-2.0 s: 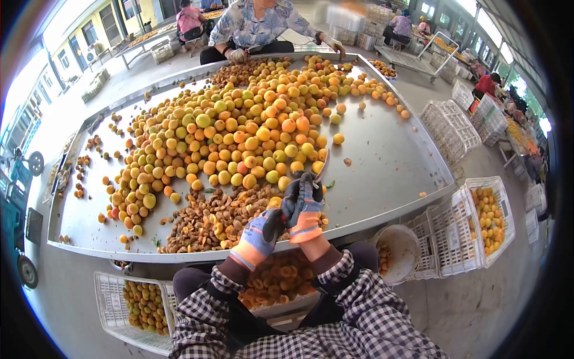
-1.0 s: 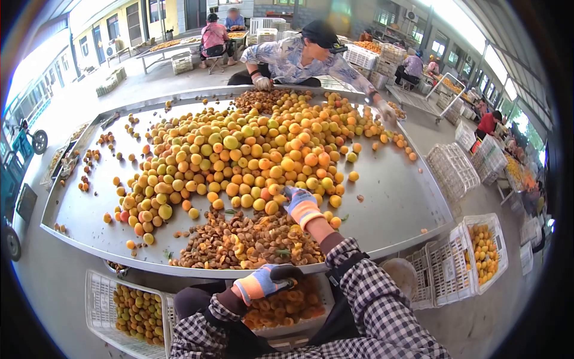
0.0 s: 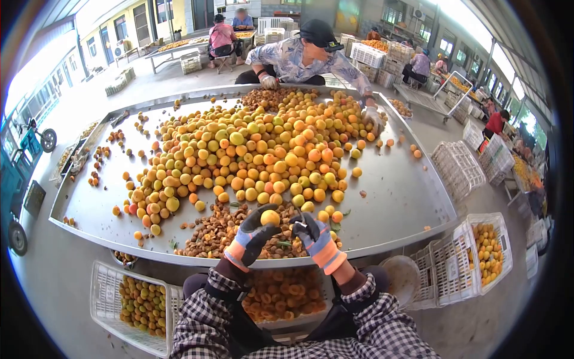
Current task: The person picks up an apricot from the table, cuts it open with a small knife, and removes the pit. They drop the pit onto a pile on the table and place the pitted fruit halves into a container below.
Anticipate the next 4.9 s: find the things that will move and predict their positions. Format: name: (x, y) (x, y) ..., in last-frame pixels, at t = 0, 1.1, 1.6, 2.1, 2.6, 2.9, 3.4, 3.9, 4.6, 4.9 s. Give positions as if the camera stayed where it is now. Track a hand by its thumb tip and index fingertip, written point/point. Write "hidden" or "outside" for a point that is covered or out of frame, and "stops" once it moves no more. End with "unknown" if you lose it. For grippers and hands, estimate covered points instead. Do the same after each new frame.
small curved knife: (297, 222) (278, 227) (285, 227) (289, 225) (292, 223) hidden hidden hidden (287, 223) (291, 224)
yellow-orange apricot: (270, 218) (269, 221) (280, 220) (285, 217) (288, 218) (287, 217) (284, 217) (287, 216) (283, 217) (290, 217)
left hand: (274, 224)/(276, 209) (282, 228)/(265, 195) (280, 222)/(283, 211) (285, 221)/(288, 212) (289, 223)/(288, 211) (282, 215)/(291, 216) (279, 212)/(287, 218) (290, 221)/(288, 209) (281, 218)/(285, 212) (285, 215)/(292, 214)
right hand: (293, 229)/(293, 220) (280, 246)/(277, 234) (282, 242)/(281, 231) (284, 240)/(283, 229) (285, 239)/(286, 228) (281, 239)/(282, 229) (280, 237)/(284, 227) (289, 235)/(291, 225) (282, 237)/(287, 223) (286, 236)/(296, 216)

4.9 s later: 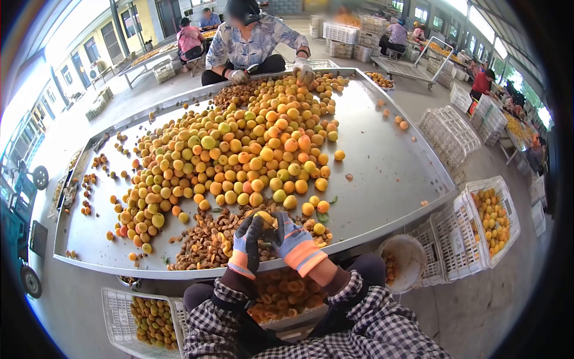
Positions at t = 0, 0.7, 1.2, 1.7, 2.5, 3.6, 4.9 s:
small curved knife: (270, 224) (278, 212) (285, 203) (277, 222) (305, 197) (319, 191) (340, 172)
yellow-orange apricot: (264, 220) (259, 223) (259, 225) (265, 231) (265, 233) (279, 241) (257, 235)
left hand: (258, 218)/(267, 216) (267, 228)/(262, 218) (257, 225)/(263, 212) (268, 237)/(269, 219) (270, 237)/(271, 225) (288, 245)/(286, 234) (256, 229)/(266, 228)
right hand: (266, 238)/(274, 216) (265, 239)/(263, 223) (281, 227)/(282, 207) (270, 233)/(271, 222) (288, 208)/(289, 196) (296, 200)/(293, 196) (328, 181)/(327, 174)

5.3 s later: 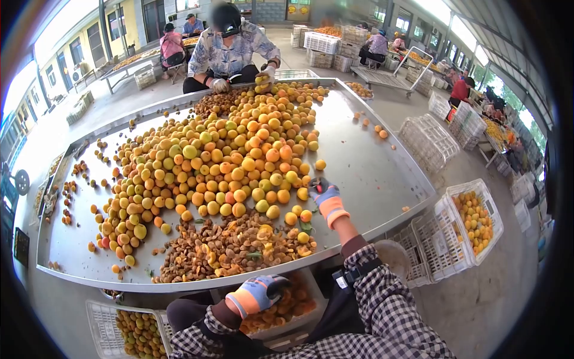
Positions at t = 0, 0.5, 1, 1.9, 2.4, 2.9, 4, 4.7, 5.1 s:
small curved knife: (313, 184) (290, 201) (257, 225) (253, 208) hidden hidden (243, 239) (251, 240) (248, 240)
yellow-orange apricot: (283, 196) (282, 194) (239, 231) (215, 235) (221, 257) (239, 262) (224, 244) (234, 241) (234, 236)
green leaf: hidden hidden hidden (245, 213) (363, 269) hidden hidden hidden hidden
left hand: (279, 295)/(289, 282) (272, 271)/(279, 261) (247, 235)/(243, 218) (218, 236)/(219, 223) (225, 250)/(227, 230) (259, 256)/(251, 228) (242, 245)/(239, 232) (242, 245)/(242, 229) (243, 244)/(238, 223)
right hand: (308, 192)/(312, 186) (284, 201)/(290, 186) (254, 241)/(249, 220) (256, 212)/(259, 202) (370, 274)/(374, 262) (401, 283)/(407, 274) (262, 253)/(255, 242) (257, 260)/(250, 242) (254, 257)/(247, 244)

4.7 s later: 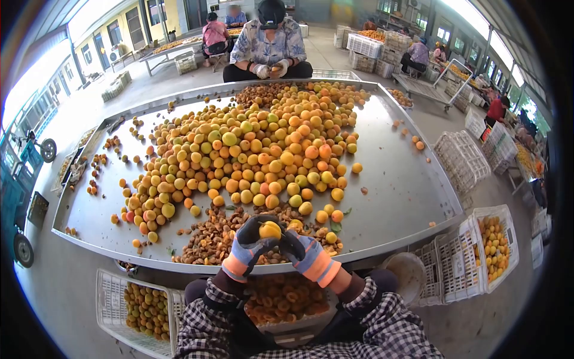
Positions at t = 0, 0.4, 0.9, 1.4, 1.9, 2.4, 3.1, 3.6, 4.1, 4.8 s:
small curved knife: (282, 232) (279, 232) (276, 226) hidden hidden hidden (293, 261) (283, 230) (326, 195) (337, 205)
yellow-orange apricot: (270, 231) (269, 226) (270, 223) (274, 223) (271, 223) (275, 221) (259, 221) (272, 230) (274, 237) (292, 247)
left hand: (274, 236)/(276, 221) (275, 235)/(272, 215) (268, 222)/(275, 219) (264, 215)/(286, 223) (258, 213)/(275, 226) (281, 225)/(280, 216) (262, 226)/(257, 204) (277, 235)/(277, 218) (277, 236)/(280, 223) (298, 251)/(299, 236)
right hand: (284, 253)/(281, 235) (281, 250)/(277, 236) (278, 248)/(276, 237) (277, 245)/(275, 233) (276, 246)/(274, 235) (279, 238)/(280, 214) (292, 262)/(277, 242) (282, 234)/(283, 226) (309, 208)/(308, 200) (317, 212)/(310, 206)

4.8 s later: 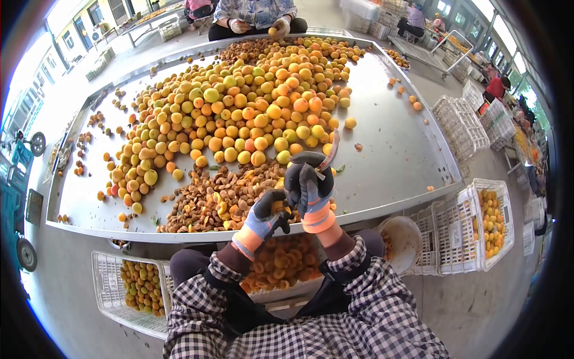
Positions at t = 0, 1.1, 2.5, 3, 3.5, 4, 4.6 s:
small curved knife: (328, 159) (332, 138) (263, 171) (261, 191) (257, 198) (261, 195) hidden
yellow-orange apricot: (280, 208) (251, 188) hidden hidden hidden hidden hidden
yellow-orange apricot: (260, 144) (260, 144) (251, 178) (247, 187) (248, 193) (249, 188) (239, 187)
left hand: (286, 213)/(287, 196) (260, 187)/(255, 171) (238, 193)/(240, 178) (255, 200)/(244, 172) (259, 207)/(248, 179) (254, 198)/(253, 176) (251, 194)/(252, 177)
right hand: (305, 166)/(296, 160) (316, 145)/(312, 146) (250, 190)/(251, 164) (272, 209)/(267, 191) (263, 218)/(258, 198) (266, 213)/(263, 195) (260, 214)/(256, 192)

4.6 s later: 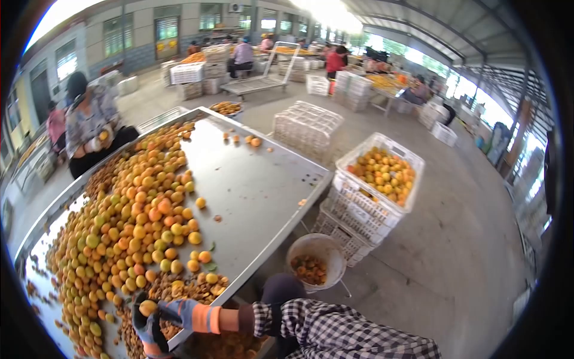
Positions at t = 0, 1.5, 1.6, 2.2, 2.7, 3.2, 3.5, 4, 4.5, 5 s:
small curved knife: hidden hidden hidden hidden hidden hidden hidden (171, 287) (183, 327) (179, 260)
yellow-orange apricot: (148, 308) hidden hidden hidden (155, 298) (158, 301) (158, 304) (160, 300) (145, 312) (172, 310)
left hand: (150, 311)/(145, 298) (161, 296)/(162, 286) (163, 293)/(164, 283) (154, 295)/(155, 289) (155, 299)/(161, 296) (157, 302)/(167, 299) (159, 306)/(167, 302) (158, 307)/(141, 286) (145, 316)/(135, 298) (176, 314)/(168, 296)
right hand: (171, 320)/(156, 306) (181, 292)/(179, 287) (183, 289)/(183, 289) (171, 314)/(161, 318) (163, 317)/(150, 313) (167, 306)/(151, 295) (170, 318)/(155, 296) (175, 301)/(165, 291) (199, 331)/(181, 323) (168, 276)/(167, 276)

